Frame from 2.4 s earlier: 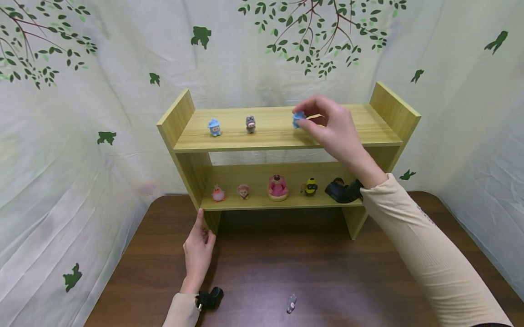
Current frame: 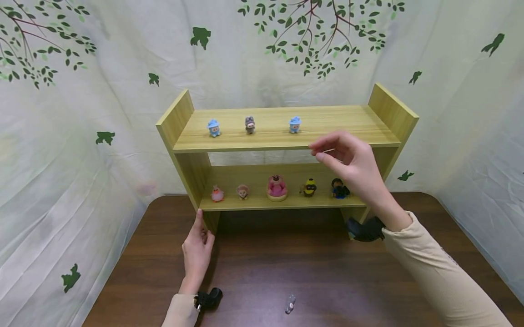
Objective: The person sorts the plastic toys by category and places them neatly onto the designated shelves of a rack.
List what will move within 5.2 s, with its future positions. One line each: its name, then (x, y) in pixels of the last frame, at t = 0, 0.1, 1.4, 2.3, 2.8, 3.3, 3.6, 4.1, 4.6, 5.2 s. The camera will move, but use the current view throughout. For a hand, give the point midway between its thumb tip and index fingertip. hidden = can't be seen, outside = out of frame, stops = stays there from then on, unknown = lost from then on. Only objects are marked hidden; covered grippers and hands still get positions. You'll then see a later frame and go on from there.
right hand: (307, 151) (306, 155) (297, 206) (289, 243) (287, 263) (284, 287) (282, 297) (279, 304) (278, 302) (278, 298)

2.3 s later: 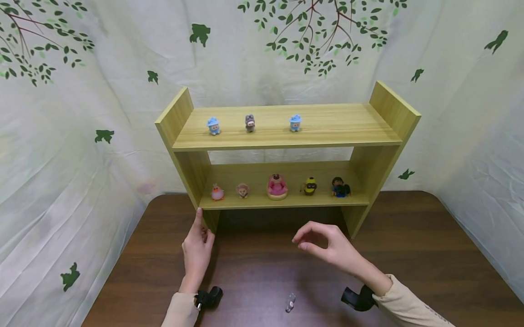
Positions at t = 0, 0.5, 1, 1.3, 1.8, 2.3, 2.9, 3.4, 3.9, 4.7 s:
small gray figurine: (290, 302) (290, 302) (290, 302) (290, 302) (290, 303) (289, 303) (290, 297) (295, 272) (306, 249) (317, 223)
right hand: (290, 243) (287, 263) (284, 286) (282, 296) (279, 303) (278, 301) (279, 297) (285, 273) (294, 248) (308, 222)

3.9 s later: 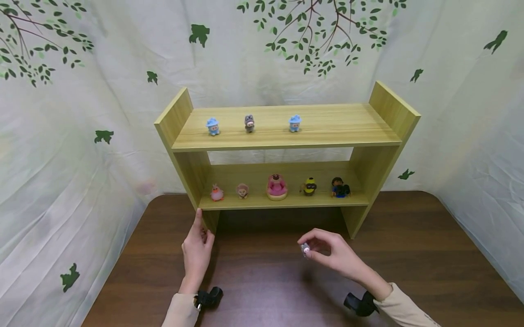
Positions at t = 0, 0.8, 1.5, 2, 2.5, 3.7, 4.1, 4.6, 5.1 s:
small gray figurine: (305, 249) (317, 223) (326, 204) (336, 190) (341, 176) (355, 128) (353, 119) stops
right hand: (294, 248) (307, 222) (317, 204) (326, 190) (332, 175) (346, 125) (345, 116) (341, 116) (341, 116)

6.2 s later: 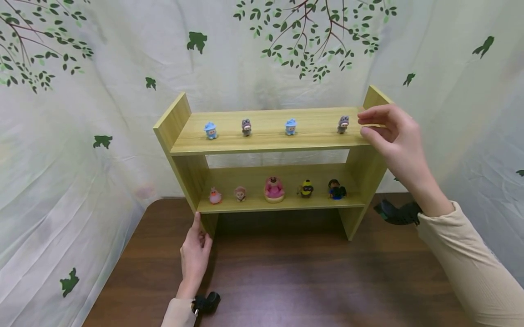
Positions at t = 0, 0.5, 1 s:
right hand: (353, 123) (350, 156) (340, 186)

